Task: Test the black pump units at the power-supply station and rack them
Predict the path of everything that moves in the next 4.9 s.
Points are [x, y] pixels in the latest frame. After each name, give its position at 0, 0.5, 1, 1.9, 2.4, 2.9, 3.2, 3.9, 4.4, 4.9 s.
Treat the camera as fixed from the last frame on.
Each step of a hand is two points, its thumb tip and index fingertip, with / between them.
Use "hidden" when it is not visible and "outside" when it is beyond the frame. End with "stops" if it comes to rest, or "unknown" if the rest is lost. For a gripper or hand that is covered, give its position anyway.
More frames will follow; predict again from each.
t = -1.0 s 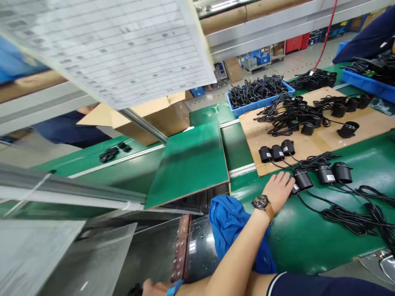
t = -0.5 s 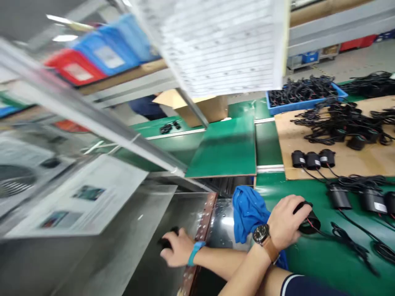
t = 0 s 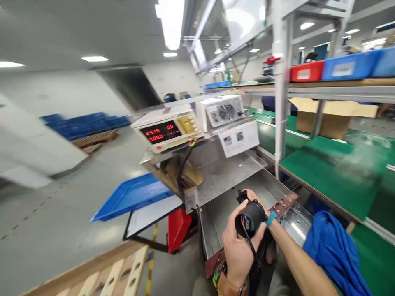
black pump unit with cable: [251, 220] [227, 211] [228, 197] [225, 200] [233, 208] [235, 206] stops
black plastic pump head cover: [246, 198] [226, 201] hidden hidden hidden hidden hidden hidden hidden hidden
left hand: [261, 224]/[246, 207] [231, 213]/[223, 202] [255, 247]/[258, 246] [243, 233]/[249, 238] [227, 218]/[229, 227] [230, 223]/[234, 231] [230, 224]/[234, 230] [230, 226]/[233, 232] [231, 223]/[233, 231] [230, 221]/[230, 227]

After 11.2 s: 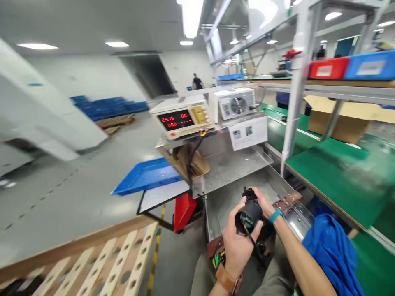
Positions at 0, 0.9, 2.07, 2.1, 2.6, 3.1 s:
black pump unit with cable: [248, 217] [223, 193] [234, 201] stops
left hand: [260, 223]/[246, 206] [245, 227]/[245, 218] [232, 208]/[232, 210] stops

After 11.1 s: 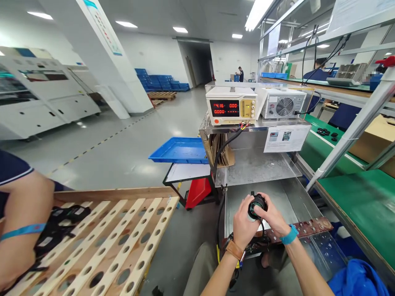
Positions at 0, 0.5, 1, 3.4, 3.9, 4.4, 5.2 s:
black pump unit with cable: [257, 208] [260, 205] [264, 187] [257, 202] [259, 203] [262, 199] [260, 197]
left hand: [257, 212]/[255, 198] [256, 212]/[253, 194] [261, 232]/[259, 227] [256, 218]/[253, 225] [256, 206]/[254, 211] [265, 206]/[260, 197] [264, 202]/[261, 200]
right hand: [256, 206]/[258, 195] [256, 202]/[259, 194] [266, 183]/[264, 184] unknown

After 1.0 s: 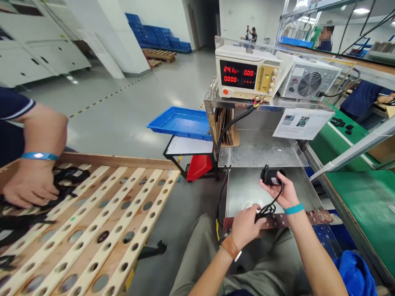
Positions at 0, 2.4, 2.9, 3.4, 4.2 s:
black pump unit with cable: [272, 176] [261, 189] [263, 190] [266, 186] [265, 184]
left hand: [264, 220]/[263, 215] [259, 205]/[255, 210] [259, 192]/[257, 197] [269, 193]/[264, 185] [269, 190]/[266, 188]

